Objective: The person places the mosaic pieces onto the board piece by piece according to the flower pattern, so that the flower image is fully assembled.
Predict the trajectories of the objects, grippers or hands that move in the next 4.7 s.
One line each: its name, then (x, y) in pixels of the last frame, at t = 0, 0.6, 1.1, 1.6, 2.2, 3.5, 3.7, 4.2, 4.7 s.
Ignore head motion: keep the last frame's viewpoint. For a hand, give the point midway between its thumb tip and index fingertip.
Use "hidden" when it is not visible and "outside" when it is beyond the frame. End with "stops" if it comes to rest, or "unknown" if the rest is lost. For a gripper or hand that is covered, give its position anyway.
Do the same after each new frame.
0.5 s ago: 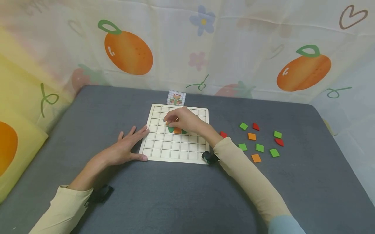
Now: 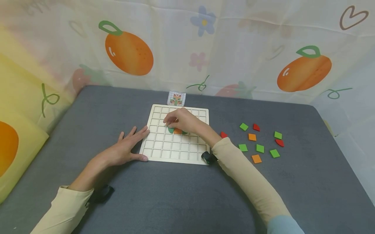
light green square tile: (244, 127) (244, 127) (244, 127) (244, 127) hidden (244, 129) (242, 129) (230, 127) (214, 127)
right hand: (163, 125) (163, 127) (168, 126) (191, 123) (224, 123) (237, 125) (235, 125) (223, 124) (208, 124)

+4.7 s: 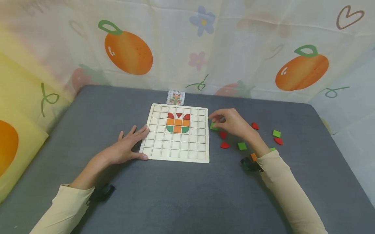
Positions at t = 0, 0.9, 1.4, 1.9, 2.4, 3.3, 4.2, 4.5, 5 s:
light green square tile: (213, 126) (185, 131) (177, 135) stops
right hand: (207, 123) (178, 130) (169, 134) (168, 135) (168, 134) (182, 129) (218, 133) (218, 135) (220, 132)

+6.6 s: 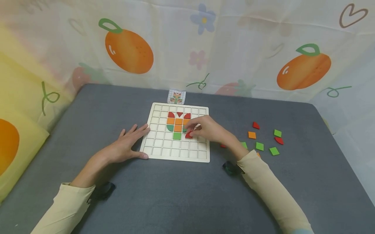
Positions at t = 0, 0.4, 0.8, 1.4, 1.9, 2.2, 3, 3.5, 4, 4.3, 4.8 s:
red quarter-circle tile: (255, 125) (255, 125) (255, 125) (255, 125) (255, 125) (255, 125) (256, 125) (256, 125) (256, 123) (254, 124) (243, 125)
right hand: (184, 132) (180, 133) (180, 135) (181, 135) (189, 134) (202, 131) (243, 123) (251, 123) (250, 122) (249, 122) (237, 123)

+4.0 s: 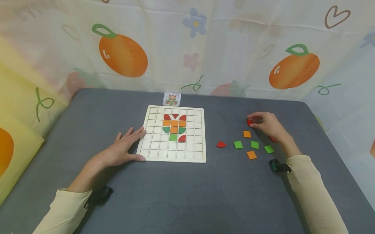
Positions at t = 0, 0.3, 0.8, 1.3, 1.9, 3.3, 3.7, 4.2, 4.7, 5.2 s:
red quarter-circle tile: (250, 122) (248, 123) (237, 124) (223, 125) (207, 126) (167, 134) (164, 137) stops
right hand: (245, 122) (244, 121) (232, 122) (218, 122) (201, 123) (162, 131) (158, 133) (159, 133) (159, 135) (177, 133)

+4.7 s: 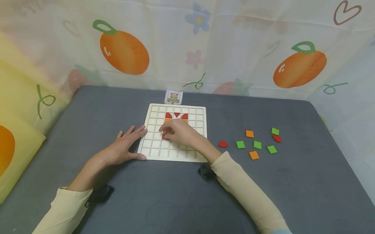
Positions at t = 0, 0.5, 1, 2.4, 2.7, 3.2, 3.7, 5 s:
light green square tile: (240, 144) (240, 144) (240, 144) (241, 144) (241, 145) (239, 144) (224, 141) (193, 136)
right hand: (160, 134) (178, 132) (214, 128) (234, 144) (235, 143) (232, 141) (217, 140) (186, 133)

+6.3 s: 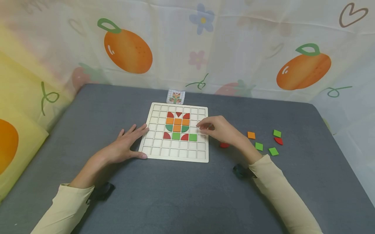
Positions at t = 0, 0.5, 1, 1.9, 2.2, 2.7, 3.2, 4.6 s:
light green square tile: (277, 133) (277, 133) (277, 133) (277, 133) (277, 132) (271, 130) (252, 129) (204, 129)
right hand: (195, 130) (222, 127) (251, 129) (271, 132) (272, 131) (266, 127) (248, 126) (199, 125)

